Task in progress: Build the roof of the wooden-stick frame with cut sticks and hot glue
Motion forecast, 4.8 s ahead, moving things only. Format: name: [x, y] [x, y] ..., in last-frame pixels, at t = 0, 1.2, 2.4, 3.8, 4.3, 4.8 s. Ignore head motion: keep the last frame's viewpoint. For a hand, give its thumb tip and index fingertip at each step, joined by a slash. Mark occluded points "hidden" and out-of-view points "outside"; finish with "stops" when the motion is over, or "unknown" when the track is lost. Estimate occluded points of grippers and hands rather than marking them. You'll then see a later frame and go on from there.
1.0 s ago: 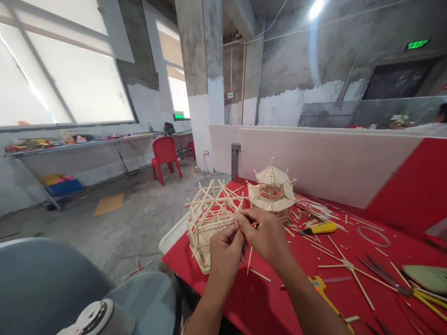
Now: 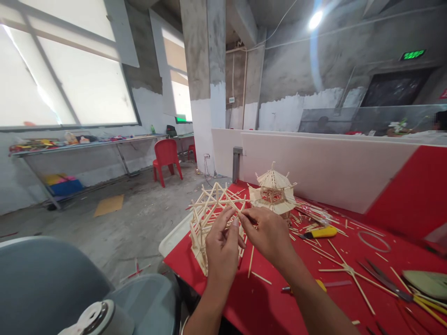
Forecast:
short wooden stick: [237, 214] [240, 215] [241, 214] [294, 328] [276, 324] [295, 275]
left hand: [238, 219]/[235, 210] [236, 215]/[238, 207] [235, 214]/[237, 208] [287, 329]/outside [267, 325]/outside [286, 286]/[284, 287]
right hand: [242, 214]/[244, 225] [246, 220]/[244, 224] [249, 222]/[244, 227] outside [292, 326]/[283, 331] outside/[370, 324]

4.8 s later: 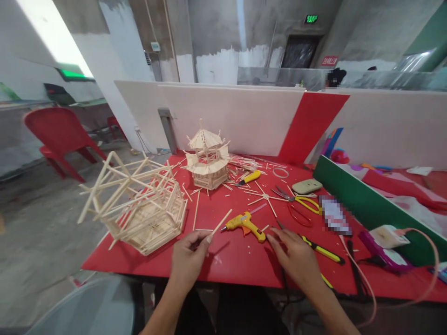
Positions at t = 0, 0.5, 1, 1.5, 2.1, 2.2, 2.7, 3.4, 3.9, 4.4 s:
short wooden stick: [220, 224] [229, 214] [221, 212] [224, 218] [228, 227] [227, 225] [227, 222] [248, 220] [254, 225] [230, 215]
black and yellow cutting snips: [307, 248] [305, 245] [256, 242] [236, 244] [233, 241] [234, 240] [236, 238] [255, 242] [261, 248] [302, 241]
left hand: [212, 237]/[213, 237] [225, 226]/[223, 229] [217, 226]/[216, 226] [215, 237]/[215, 241] [214, 247]/[220, 261] [212, 244]/[218, 260] [218, 240]/[217, 261] [245, 237]/[239, 256] [250, 248]/[250, 257] [223, 226]/[226, 228]
right hand: [271, 238]/[270, 230] [317, 260]/[311, 241] [262, 257]/[249, 232] [246, 257]/[234, 225] [247, 254]/[231, 235] [248, 254]/[231, 235] [250, 251]/[231, 226] [267, 259]/[248, 234] [272, 266]/[252, 233] [304, 252]/[304, 237]

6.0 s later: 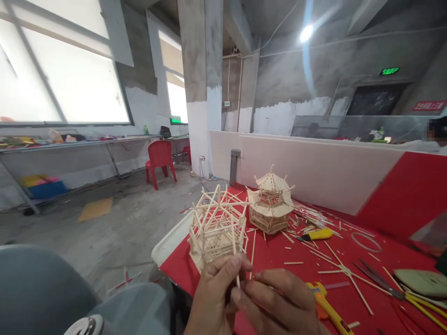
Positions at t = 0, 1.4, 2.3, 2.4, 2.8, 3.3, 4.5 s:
short wooden stick: [235, 253] [215, 217] [209, 213] [209, 213] [209, 213] [209, 213] [230, 227]
left hand: [238, 257]/[248, 271] [222, 249]/[227, 244] [214, 247]/[218, 239] [213, 246]/[217, 239] [213, 247]/[217, 239] [214, 246]/[217, 239] [235, 256]/[239, 257]

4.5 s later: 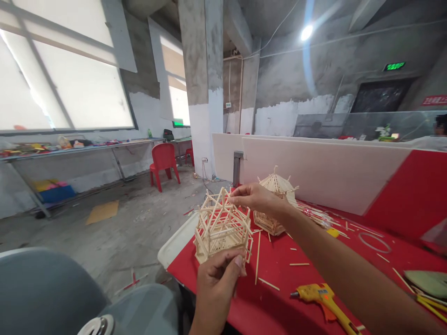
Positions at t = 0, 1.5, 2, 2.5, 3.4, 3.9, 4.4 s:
short wooden stick: [235, 228] [243, 320] [274, 301] [271, 326] [300, 298] [293, 300] [291, 299]
long wooden stick: [258, 258] [258, 258] [258, 258] [266, 262] [294, 279] [285, 286] [284, 285]
yellow hot glue gun: [321, 297] [305, 261] [312, 269] [321, 273] stops
left hand: [241, 256]/[246, 257] [248, 303]/[242, 307] [280, 284]/[274, 293] [275, 302]/[268, 312] [307, 295]/[304, 289] [298, 306]/[302, 305] [296, 308]/[303, 312]
right hand: [230, 202]/[231, 205] [312, 282]/[309, 278] [326, 283]/[320, 277] [253, 237]/[255, 233] [300, 283]/[299, 289] [298, 291]/[295, 294] [296, 294]/[293, 295]

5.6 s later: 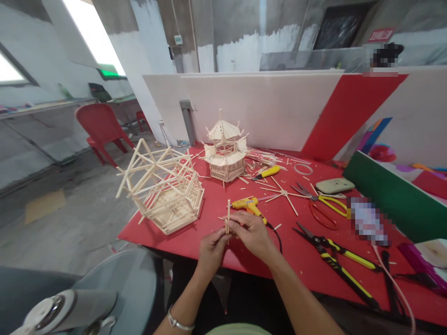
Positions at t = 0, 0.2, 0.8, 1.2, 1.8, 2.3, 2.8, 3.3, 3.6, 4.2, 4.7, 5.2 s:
short wooden stick: [226, 230] [226, 230] [220, 228] [224, 231] [212, 236] [227, 224] [227, 228] [229, 229] [230, 230] [230, 235] [216, 217] [204, 211]
long wooden stick: [228, 221] [228, 222] [267, 239] [240, 216] [246, 210] [235, 213] [230, 216] [232, 221] [232, 226] [234, 229] [227, 203] [216, 191]
black and yellow cutting snips: [323, 248] [323, 248] [323, 248] [323, 248] [323, 248] [323, 248] [323, 248] [323, 248] [323, 248] [326, 248] [304, 235] [254, 214]
left hand: [230, 236]/[235, 231] [230, 236]/[235, 232] [225, 232]/[227, 225] [228, 236]/[231, 229] [220, 236]/[223, 232] [226, 229]/[223, 218] [231, 236]/[235, 239] [232, 239]/[237, 243] [231, 238]/[236, 242] [234, 237]/[236, 240] [219, 217]/[225, 219] [205, 211]/[214, 207]
right hand: [228, 222]/[223, 224] [229, 223]/[222, 223] [255, 216]/[248, 211] [235, 224]/[235, 237] [238, 221]/[239, 232] [233, 221]/[229, 226] [229, 228]/[225, 231] [229, 229]/[224, 227] [230, 230]/[225, 234] [331, 270]/[330, 239] [304, 250]/[296, 229] [261, 240]/[258, 203]

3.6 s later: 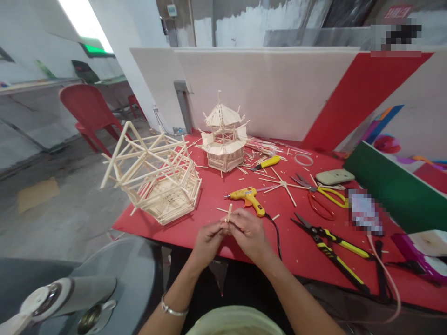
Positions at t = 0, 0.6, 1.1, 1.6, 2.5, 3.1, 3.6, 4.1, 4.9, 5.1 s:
short wooden stick: [226, 221] [227, 227] [213, 209] [199, 203] hidden hidden hidden hidden [241, 189] [238, 186]
long wooden stick: [229, 219] [230, 220] [224, 192] [212, 180] [242, 183] [259, 183] [263, 181] [260, 180] [258, 180] [253, 177]
black and yellow cutting snips: [323, 237] [322, 239] [303, 227] [252, 206] [252, 205] [269, 205] [272, 201] [272, 201] [277, 204] [284, 208]
left hand: [228, 230]/[233, 234] [231, 229]/[233, 231] [215, 208]/[222, 211] [201, 203]/[210, 199] [205, 209]/[221, 197] [242, 195]/[248, 200] [246, 192]/[249, 198] [245, 192]/[248, 192] [247, 190]/[246, 199] [242, 187]/[241, 196]
right hand: [227, 223]/[221, 226] [324, 259]/[325, 229] [301, 241]/[294, 220] [258, 231]/[256, 195] [256, 228]/[246, 193] [270, 232]/[260, 196] [274, 229]/[264, 192] [275, 226]/[264, 194] [279, 231]/[266, 193] [286, 232]/[269, 198]

